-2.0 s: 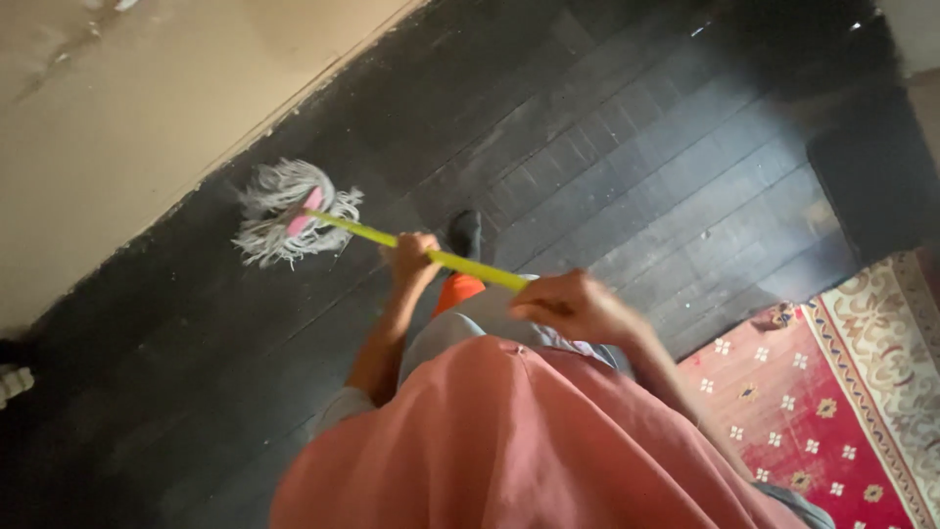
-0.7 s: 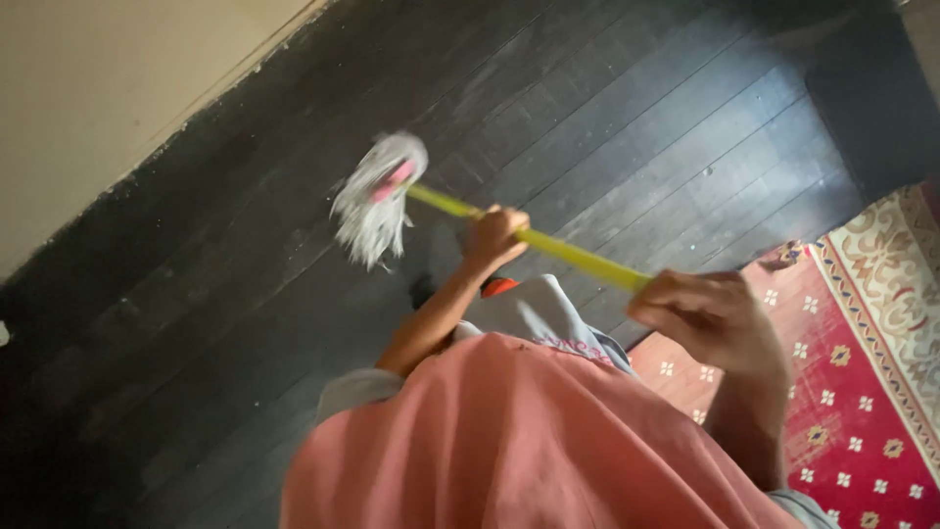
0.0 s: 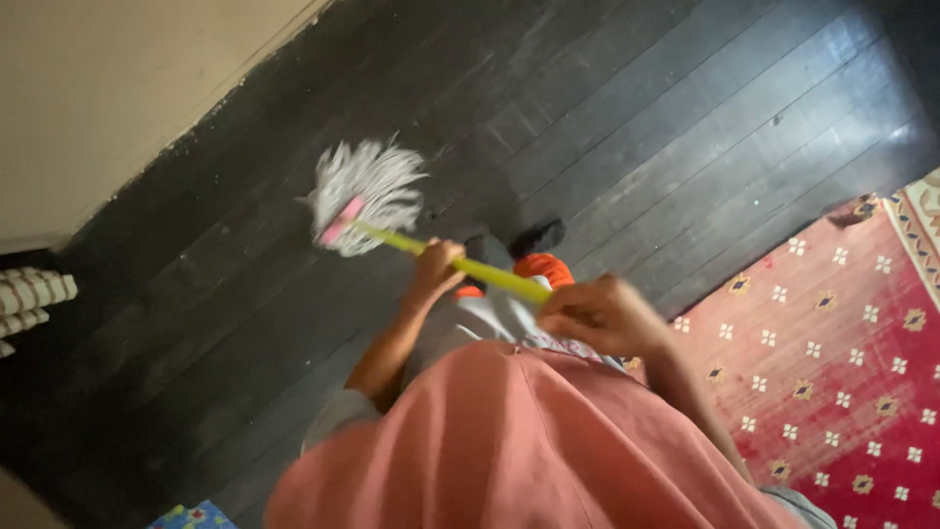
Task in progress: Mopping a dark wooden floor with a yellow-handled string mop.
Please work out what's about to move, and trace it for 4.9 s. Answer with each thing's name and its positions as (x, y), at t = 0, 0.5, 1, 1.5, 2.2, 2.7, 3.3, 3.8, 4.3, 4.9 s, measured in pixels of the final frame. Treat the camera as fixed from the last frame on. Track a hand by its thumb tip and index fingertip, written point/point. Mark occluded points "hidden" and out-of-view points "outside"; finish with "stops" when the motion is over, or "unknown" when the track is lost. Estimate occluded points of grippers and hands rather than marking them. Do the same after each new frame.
yellow-handled string mop: (402, 242) (483, 223) (476, 303) (460, 343) (395, 282) (489, 231) (460, 361) (530, 365) (468, 432) (347, 481)
left hand: (472, 260)/(455, 264) (554, 255)/(542, 253) (535, 314)/(520, 309) (523, 349)/(515, 344) (458, 291)/(445, 289) (560, 272)/(552, 266) (520, 349)/(513, 347) (594, 379)/(591, 368) (543, 416)/(529, 410) (433, 435)/(421, 439)
right hand: (549, 323)/(548, 319) (642, 377)/(646, 372) (627, 457)/(628, 457) (642, 461)/(637, 455) (533, 376)/(529, 373) (661, 386)/(661, 376) (616, 486)/(616, 486) outside outside outside

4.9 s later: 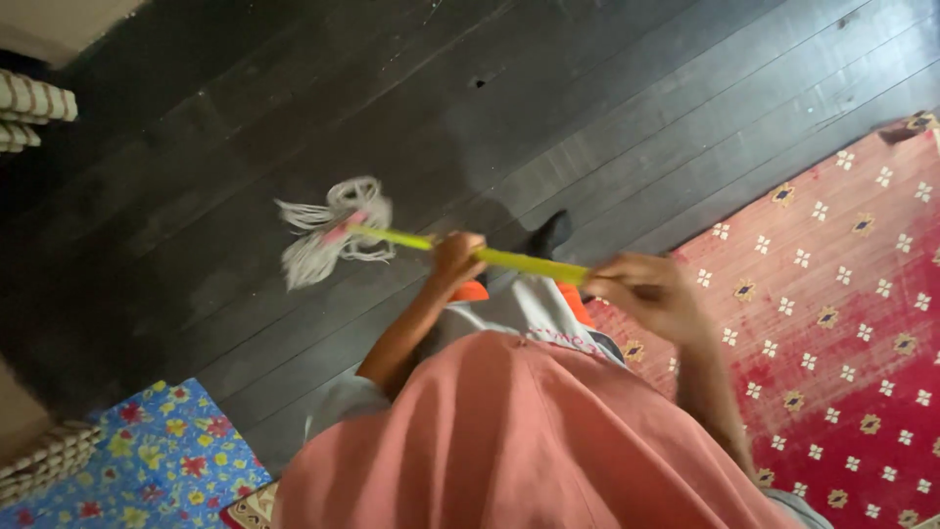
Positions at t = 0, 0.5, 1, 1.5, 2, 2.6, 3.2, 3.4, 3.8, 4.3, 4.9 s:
yellow-handled string mop: (410, 241) (475, 151) (400, 164) (523, 12) (349, 116) outside outside outside (374, 34) (265, 180) outside
left hand: (486, 252)/(472, 258) (535, 194)/(530, 188) (475, 186)/(468, 190) (573, 73)/(568, 77) (429, 151)/(423, 155) outside (398, 43)/(388, 54) (490, 50)/(480, 49) (461, 113)/(461, 107) (363, 205)/(350, 211) (358, 73)/(351, 80)
right hand: (597, 287)/(591, 285) (601, 310)/(602, 298) (582, 185)/(581, 180) (658, 136)/(662, 127) (520, 118)/(517, 116) outside outside outside (492, 125)/(497, 118) (393, 228)/(394, 227) (288, 102)/(289, 89)

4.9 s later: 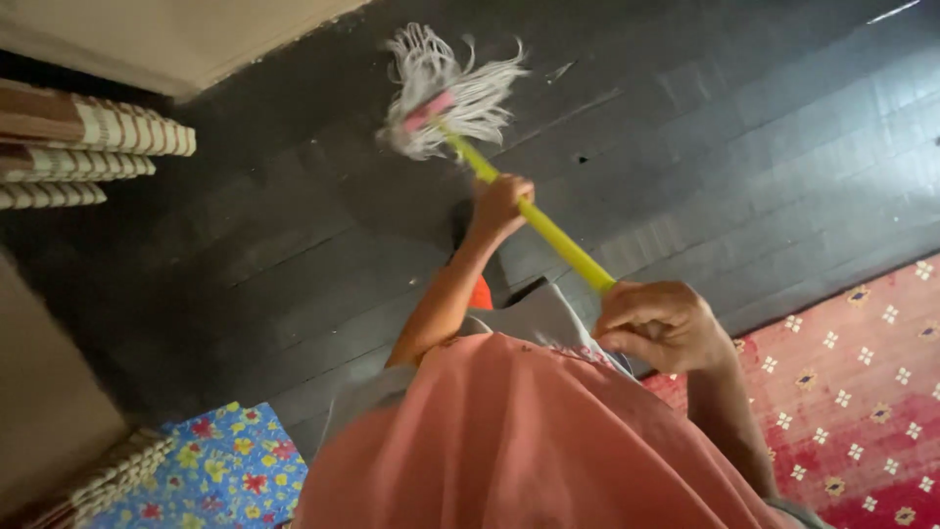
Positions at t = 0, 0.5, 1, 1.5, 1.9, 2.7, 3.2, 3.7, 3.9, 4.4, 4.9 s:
yellow-handled string mop: (477, 162) (355, 127) (413, 42) (332, 160) (535, 164) (433, 291) (547, 257) (318, 318) (354, 322) (473, 311) (409, 324)
left hand: (533, 198)/(525, 203) (431, 162)/(422, 172) (482, 108)/(463, 118) (405, 198)/(390, 203) (554, 214)/(546, 217) (474, 309)/(475, 307) (558, 288)/(552, 286) (389, 327)/(385, 323) (413, 348)/(409, 338) (497, 334)/(493, 334) (443, 345)/(441, 344)
right hand: (601, 342)/(603, 332) (488, 232)/(484, 222) (463, 213)/(463, 207) (445, 247)/(445, 238) (581, 342)/(582, 333) (574, 407)/(570, 400) (528, 445)/(529, 441) (423, 427)/(421, 427) (455, 476)/(453, 471) outside/(423, 525) (505, 496)/(500, 489)

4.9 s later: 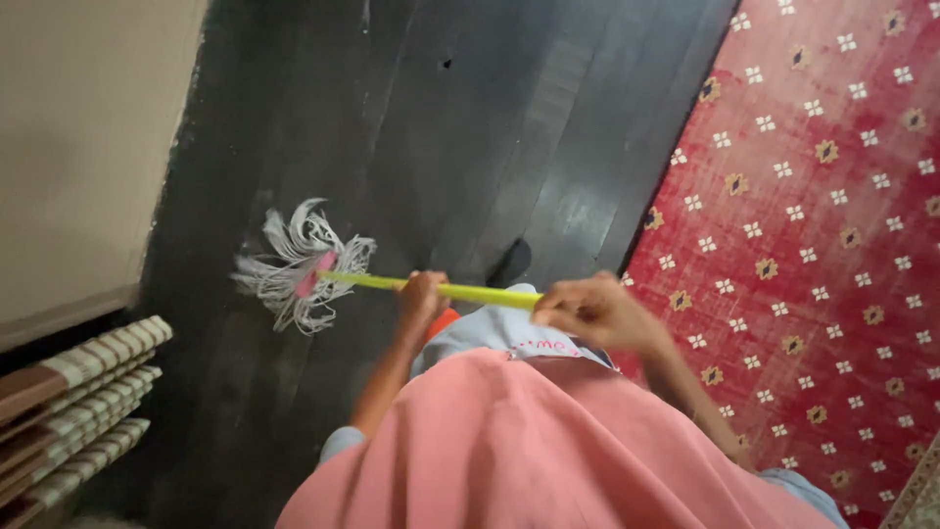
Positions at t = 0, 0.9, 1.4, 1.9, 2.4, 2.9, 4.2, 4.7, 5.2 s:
yellow-handled string mop: (380, 282) (485, 236) (544, 103) (529, 16) (524, 113) (612, 65) (599, 172) (614, 64) outside
left hand: (448, 289)/(446, 289) (517, 249)/(513, 251) (577, 161)/(573, 156) (554, 95)/(551, 98) (558, 167)/(554, 165) (605, 125)/(606, 128) (601, 204)/(597, 201) (632, 116)/(633, 118) (630, 25)/(632, 21)
right hand: (544, 323)/(539, 324) (676, 262)/(667, 267) (768, 121)/(759, 125) (712, 66)/(705, 74) (757, 77)/(745, 86) (777, 164)/(771, 165) (828, 222)/(821, 224) (887, 49)/(879, 47) outside

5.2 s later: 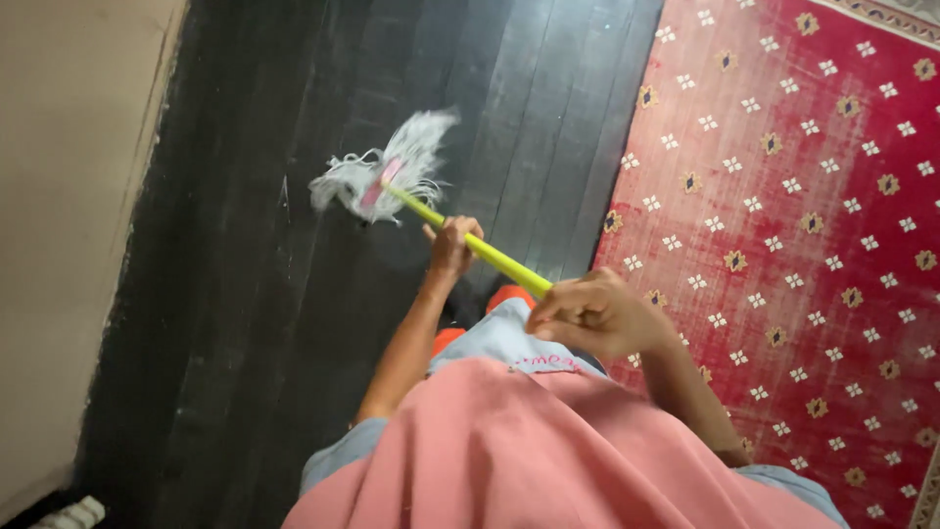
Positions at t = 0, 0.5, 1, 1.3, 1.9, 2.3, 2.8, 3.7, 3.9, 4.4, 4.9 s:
yellow-handled string mop: (426, 212) (383, 270) (478, 22) (422, 85) outside outside (313, 76) (377, 136) (364, 181) outside (283, 145)
left hand: (476, 240)/(476, 239) (449, 282)/(448, 279) (508, 99)/(513, 92) (474, 145)/(472, 133) (497, 78)/(497, 70) outside (388, 137)/(389, 137) (444, 173)/(439, 174) (432, 195)/(426, 202) (429, 19)/(428, 23) (385, 162)/(378, 186)
right hand: (538, 334)/(535, 329) (535, 227)/(533, 229) (566, 133)/(565, 127) (589, 65)/(586, 70) outside outside outside (533, 54)/(537, 70) (507, 104)/(510, 114) outside (395, 7)/(400, 19)

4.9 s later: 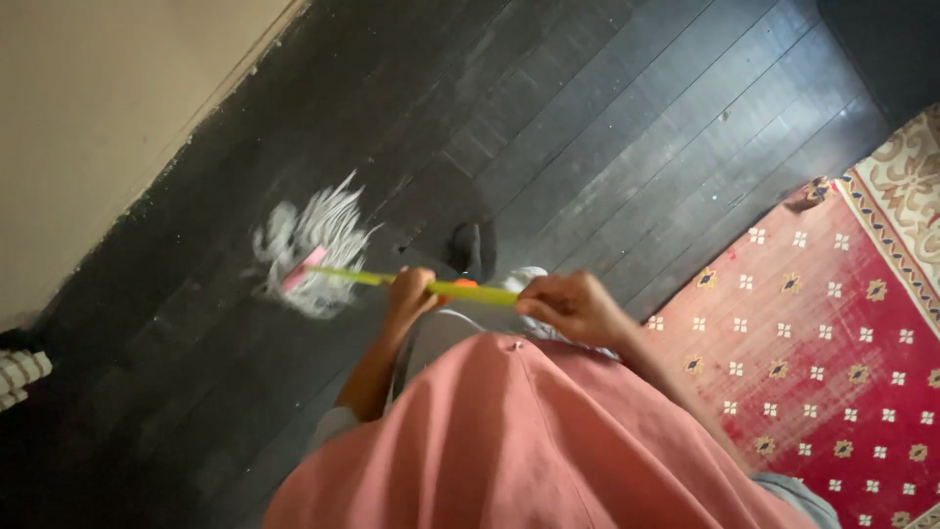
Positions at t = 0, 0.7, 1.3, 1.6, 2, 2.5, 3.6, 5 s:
yellow-handled string mop: (366, 278) (540, 49) (439, 167) (520, 24) outside outside (460, 154) (506, 263)
left hand: (446, 287)/(428, 292) (581, 113)/(573, 111) (497, 190)/(485, 199) (579, 86)/(567, 89) (519, 10)/(515, 13) (451, 34)/(434, 53) (517, 175)/(510, 184) (572, 271)/(560, 268)
right hand: (524, 309)/(523, 307) (635, 215)/(635, 209) (627, 164)/(617, 168) (756, 54)/(751, 54) outside outside (670, 112)/(662, 116) (743, 334)/(735, 328)

